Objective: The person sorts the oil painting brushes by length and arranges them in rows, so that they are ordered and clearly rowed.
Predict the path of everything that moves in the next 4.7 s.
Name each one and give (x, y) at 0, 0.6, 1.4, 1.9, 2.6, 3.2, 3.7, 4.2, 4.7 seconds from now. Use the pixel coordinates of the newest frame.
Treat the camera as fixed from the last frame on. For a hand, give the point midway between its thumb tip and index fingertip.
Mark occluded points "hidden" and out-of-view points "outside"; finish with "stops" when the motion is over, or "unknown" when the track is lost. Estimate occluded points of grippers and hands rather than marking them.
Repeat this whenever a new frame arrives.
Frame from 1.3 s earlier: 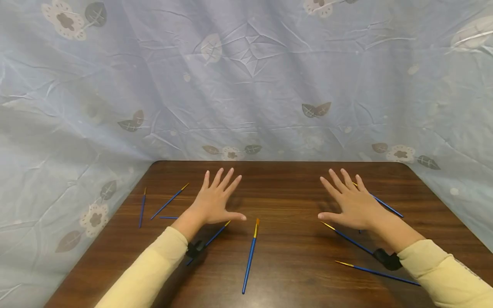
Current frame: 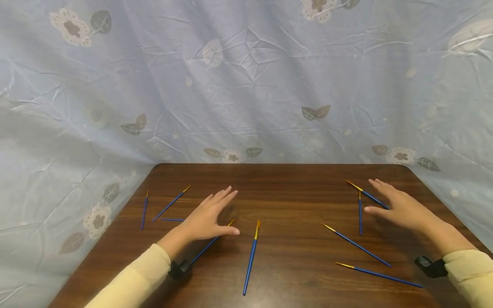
left hand: (238, 210) (246, 219) (253, 237) (255, 242) (257, 247) (256, 247) (255, 247) (253, 245) (251, 242)
right hand: (366, 193) (375, 191) (377, 193) (373, 198) stops

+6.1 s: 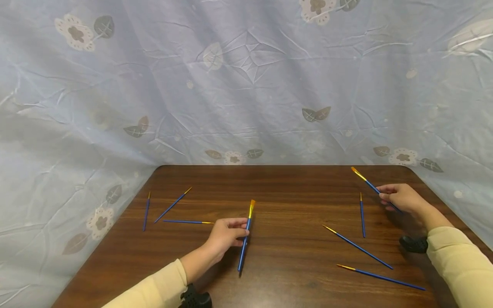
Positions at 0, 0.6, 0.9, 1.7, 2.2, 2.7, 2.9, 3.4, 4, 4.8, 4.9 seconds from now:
blue flat paintbrush with wide bristles: (246, 235) (250, 229) (251, 224) (256, 202) (259, 193) (264, 186) (263, 183) (266, 181) stops
blue flat paintbrush: (376, 190) (358, 188) (348, 187) (317, 190) (302, 188) (295, 186) (291, 184) (286, 182) (284, 183) stops
left hand: (248, 226) (250, 220) (251, 216) (256, 197) (259, 189) (263, 182) (263, 181) (265, 179) stops
right hand: (376, 193) (357, 189) (348, 190) (316, 192) (301, 189) (294, 186) (291, 186) (285, 185) stops

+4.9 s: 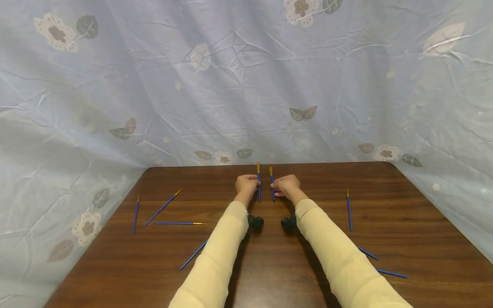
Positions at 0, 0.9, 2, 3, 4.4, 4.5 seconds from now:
left hand: (258, 180) (258, 180) (258, 180) (258, 175) (246, 186) (244, 188)
right hand: (271, 184) (271, 184) (271, 183) (276, 177) (286, 182) (288, 184)

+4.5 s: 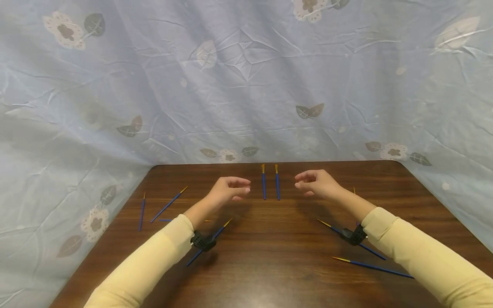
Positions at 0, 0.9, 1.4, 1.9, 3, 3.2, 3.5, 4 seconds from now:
left hand: (249, 186) (228, 210) (217, 223) (213, 228) (216, 233) stops
right hand: (294, 182) (325, 207) (337, 219) (341, 225) (339, 232) stops

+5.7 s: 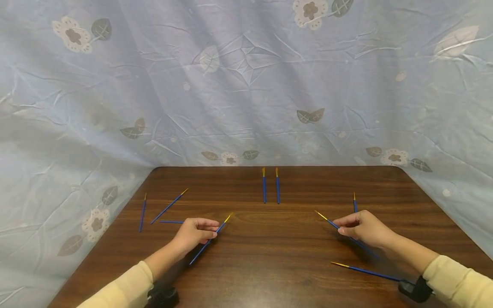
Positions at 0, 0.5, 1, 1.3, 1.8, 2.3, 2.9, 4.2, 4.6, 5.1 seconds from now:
long thin blue paintbrush: (212, 238) (219, 235) (232, 237) (240, 236) (252, 237) (261, 236) (264, 236) stops
long thin blue paintbrush: (346, 234) (332, 228) (311, 230) (300, 229) (285, 233) (280, 235) stops
left hand: (218, 229) (225, 225) (237, 225) (244, 223) (253, 224) (263, 225) (266, 224) stops
right hand: (334, 228) (322, 221) (302, 221) (293, 221) (281, 224) (277, 226) stops

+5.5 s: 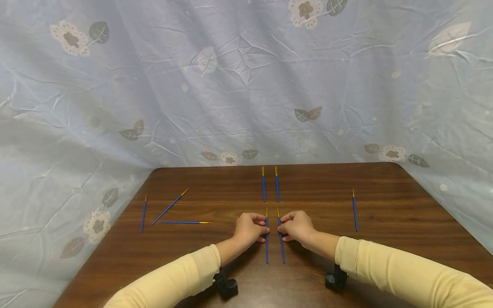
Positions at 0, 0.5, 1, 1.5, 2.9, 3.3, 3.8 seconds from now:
left hand: (267, 225) (267, 224) (264, 223) (250, 220) (200, 214) (192, 217) (189, 220)
right hand: (278, 225) (279, 225) (286, 220) (296, 221) (346, 239) (361, 246) (369, 255)

